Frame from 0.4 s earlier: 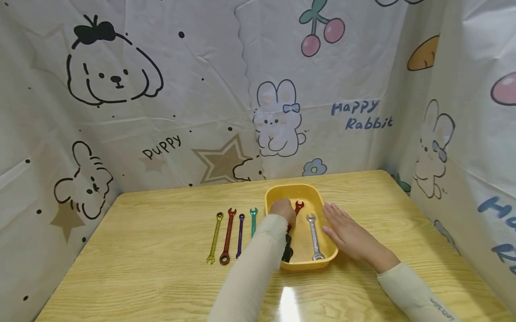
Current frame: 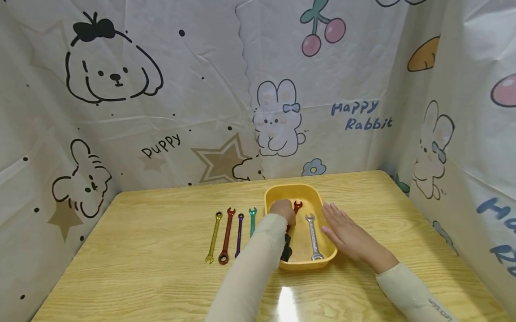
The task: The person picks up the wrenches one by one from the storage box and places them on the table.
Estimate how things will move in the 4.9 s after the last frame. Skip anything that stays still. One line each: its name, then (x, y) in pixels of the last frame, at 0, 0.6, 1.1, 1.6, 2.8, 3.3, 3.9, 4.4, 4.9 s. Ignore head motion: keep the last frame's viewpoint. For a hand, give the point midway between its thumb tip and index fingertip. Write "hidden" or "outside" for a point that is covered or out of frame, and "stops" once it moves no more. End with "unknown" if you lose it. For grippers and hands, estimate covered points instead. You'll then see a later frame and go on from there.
red combination wrench: (290, 224) (294, 223) (295, 207) (259, 204) (201, 232) stops
left hand: (290, 219) (296, 213) (295, 205) (258, 204) (203, 228) (206, 231) (205, 228) (205, 228) (224, 206)

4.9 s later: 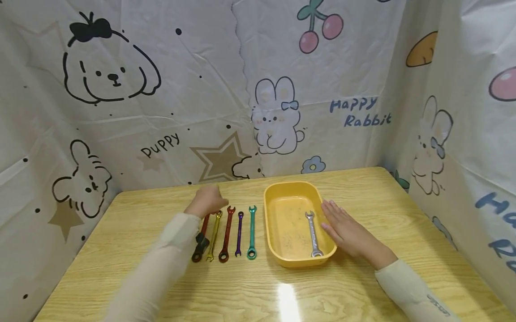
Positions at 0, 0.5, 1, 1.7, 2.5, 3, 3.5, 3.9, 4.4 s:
silver open-end wrench: (313, 233) (313, 233) (313, 233) (314, 235) (305, 236) (300, 231) (301, 225) (277, 201) (202, 215)
left hand: (223, 204) (276, 196) (302, 208) (309, 219) (305, 222) (301, 219) (299, 215) (277, 196) (208, 209)

